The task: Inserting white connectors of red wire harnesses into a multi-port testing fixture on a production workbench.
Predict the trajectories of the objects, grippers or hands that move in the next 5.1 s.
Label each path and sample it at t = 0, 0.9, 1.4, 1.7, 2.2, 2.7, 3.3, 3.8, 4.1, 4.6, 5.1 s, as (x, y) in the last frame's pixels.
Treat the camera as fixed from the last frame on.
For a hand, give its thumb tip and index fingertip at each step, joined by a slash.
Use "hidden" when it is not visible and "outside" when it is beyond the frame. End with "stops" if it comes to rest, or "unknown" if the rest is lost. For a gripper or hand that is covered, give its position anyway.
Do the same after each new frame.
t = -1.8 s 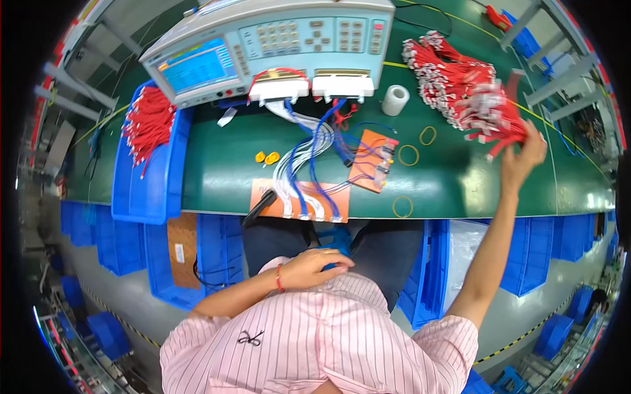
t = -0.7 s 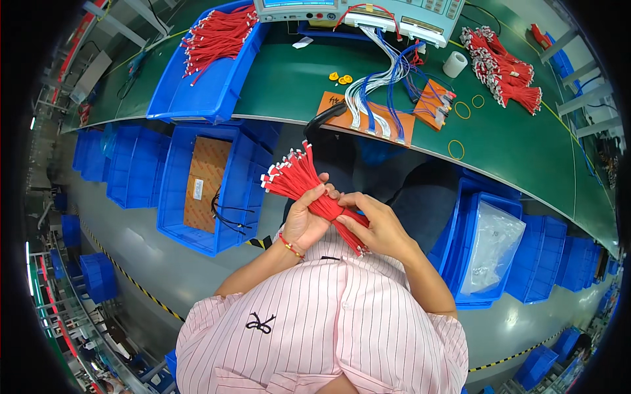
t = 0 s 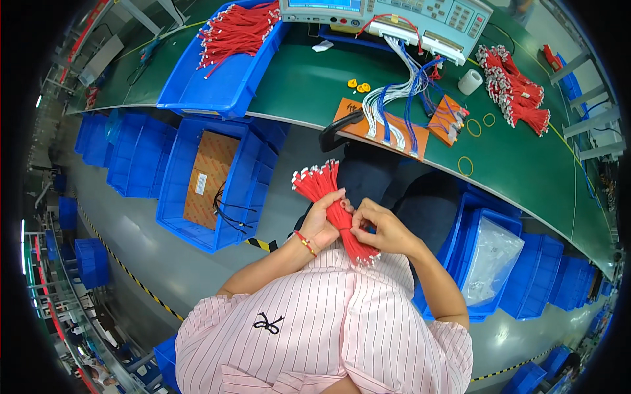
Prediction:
bundle of red wire harnesses: (337, 214) (320, 199) (336, 198) (331, 206) (370, 205) (380, 203) (381, 202) (373, 209) (372, 200) (378, 191) (378, 191)
small black elastic band: (347, 230) (360, 234) hidden hidden hidden (487, 147) stops
left hand: (341, 191)/(340, 198) (312, 170)/(311, 181) (331, 169)/(329, 180) (320, 173)/(318, 184) (364, 185)/(369, 189) (385, 188)/(389, 195) (370, 195)/(381, 199) (338, 220)/(341, 225) (353, 183)/(358, 170) (372, 176)/(379, 164) (367, 153)/(373, 169)
right hand: (356, 232)/(360, 227) (366, 236)/(362, 231) (351, 248)/(352, 242) (396, 248)/(395, 243) (483, 168)/(487, 162) (381, 225)/(406, 187) (396, 221)/(397, 190) (370, 220)/(387, 200) (374, 185)/(380, 182) (380, 185)/(382, 181) (402, 207)/(401, 204)

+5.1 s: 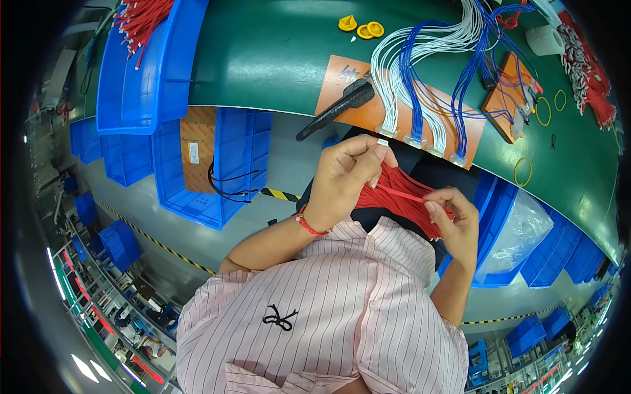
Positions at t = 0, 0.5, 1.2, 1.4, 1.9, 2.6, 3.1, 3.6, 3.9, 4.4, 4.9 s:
red wire harness with white connectors: (404, 195) (397, 197) (404, 202) (404, 203) (402, 200) (391, 212) (347, 211) (355, 198) (343, 164) (346, 161) (347, 204)
red wire harness with white connectors: hidden hidden hidden hidden hidden hidden (400, 184) (392, 197) (404, 196) (393, 203) (393, 204)
left hand: (383, 146)/(393, 165) (381, 142)/(390, 157) (369, 139)/(391, 147) (369, 141)/(390, 149) (371, 138)/(395, 149) (353, 146)/(367, 178) (366, 172)/(380, 176) (378, 165)/(394, 170) (374, 143)/(382, 152) (379, 141)/(387, 150) (360, 144)/(389, 147)
right hand: (429, 205)/(428, 199) (440, 184)/(423, 179) (450, 173)/(432, 170) (453, 172)/(431, 168) (459, 173)/(433, 163) (433, 187)/(412, 189) (404, 190)/(410, 188) (396, 206)/(399, 199) (445, 211)/(444, 204) (427, 213)/(429, 205) (444, 192)/(442, 184)

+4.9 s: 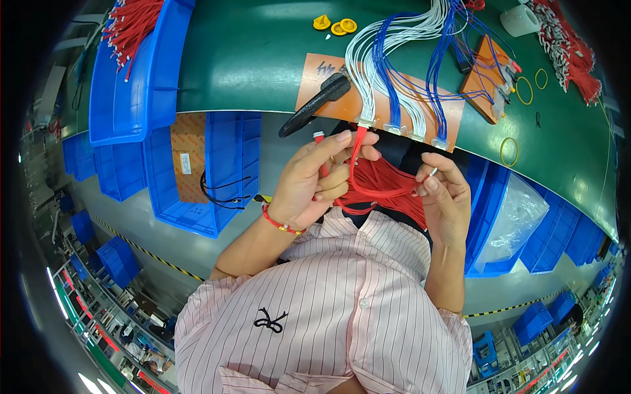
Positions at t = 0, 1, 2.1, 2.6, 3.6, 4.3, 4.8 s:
red wire harness with white connectors: (333, 197) (331, 198) (343, 138) hidden hidden hidden hidden
red wire harness with white connectors: (380, 194) (387, 198) (389, 201) (336, 205) hidden hidden hidden
red wire harness with white connectors: hidden hidden hidden hidden (397, 203) (386, 201) (383, 200)
left hand: (342, 137)/(371, 139) (343, 161)/(364, 157) (359, 125)/(386, 148) (328, 152)/(328, 186) (359, 138)/(382, 155) (361, 128)/(384, 148) (351, 131)/(381, 142)
right hand: (430, 178)/(427, 171) (438, 158)/(434, 161) (441, 158)/(415, 156) (411, 172)/(400, 176) (440, 212)/(435, 206) (430, 165)/(417, 164) (432, 159)/(418, 163)

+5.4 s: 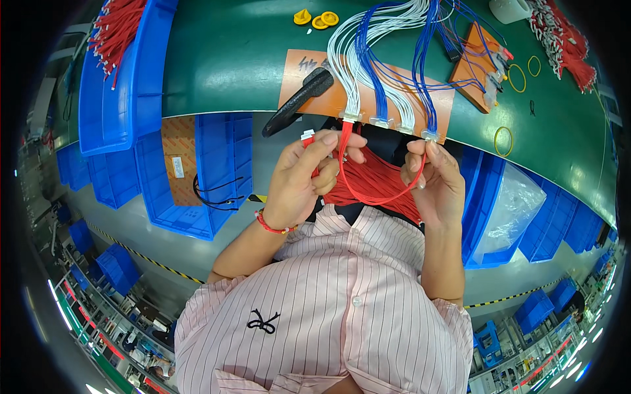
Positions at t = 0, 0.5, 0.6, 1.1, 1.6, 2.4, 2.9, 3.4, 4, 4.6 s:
red wire harness with white connectors: (375, 202) (376, 196) (379, 198) (351, 228) hidden hidden hidden hidden hidden hidden
red wire harness with white connectors: hidden hidden hidden hidden (380, 161) (381, 199) (377, 193) (378, 195) (377, 192) (321, 216)
left hand: (328, 136)/(360, 141) (349, 122)/(374, 149) (341, 125)/(365, 158) (305, 154)/(314, 184) (331, 151)/(349, 141) (346, 126)/(363, 147) (342, 121)/(365, 139) (323, 138)/(360, 145) (341, 117)/(372, 141) (319, 151)/(329, 175)
right hand: (437, 146)/(410, 144) (436, 148)/(410, 149) (435, 150)/(412, 152) (398, 204)/(386, 202) (378, 162)/(383, 157) (440, 193)/(428, 188) (431, 152)/(412, 149) (435, 145)/(414, 144) (435, 160)/(408, 156) (375, 149)/(372, 144)

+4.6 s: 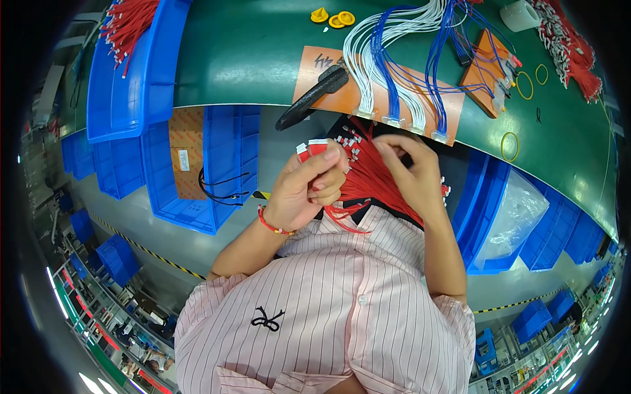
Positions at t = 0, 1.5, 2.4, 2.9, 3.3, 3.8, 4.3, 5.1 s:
red wire harness with white connectors: hidden (386, 183) (383, 190) (387, 189) (378, 208) hidden hidden hidden
red wire harness with white connectors: hidden hidden hidden hidden hidden (381, 151) (392, 179) (395, 197)
left hand: (331, 147)/(340, 171) (357, 122)/(375, 146) (343, 135)/(374, 143) (358, 119)/(385, 141) (341, 137)/(355, 170) (339, 155)/(353, 137) (356, 135)/(379, 148) (363, 121)/(382, 136)
right hand: (384, 149)/(382, 144) (436, 158)/(416, 154) (448, 150)/(419, 147) (444, 162)/(417, 157) (439, 167)/(408, 174) (372, 143)/(376, 139) (412, 190)/(405, 179) (450, 196)/(434, 184)

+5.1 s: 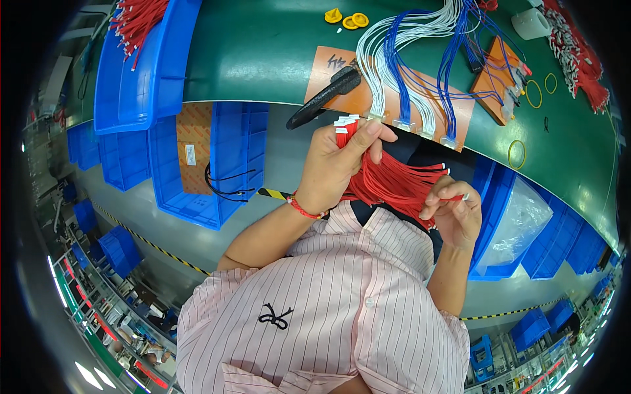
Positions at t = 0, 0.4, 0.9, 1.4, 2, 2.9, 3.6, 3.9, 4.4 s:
red wire harness with white connectors: (402, 200) (392, 191) (387, 193) (389, 195) (390, 196) (396, 198) (400, 195) (395, 193) hidden
left hand: (374, 123)/(392, 138) (364, 123)/(389, 135) (358, 124)/(377, 130) (363, 123)/(377, 130) (348, 135)/(377, 141) (373, 124)/(391, 143) (369, 118)/(394, 141) (372, 122)/(390, 146) (324, 146)/(334, 165)
right hand: (456, 201)/(441, 189) (446, 156)/(430, 152) (446, 156)/(428, 155) (447, 155)/(431, 157) (452, 157)/(430, 148) (453, 157)/(426, 153) (458, 156)/(427, 151) (451, 154)/(425, 155) (393, 157)/(395, 151)

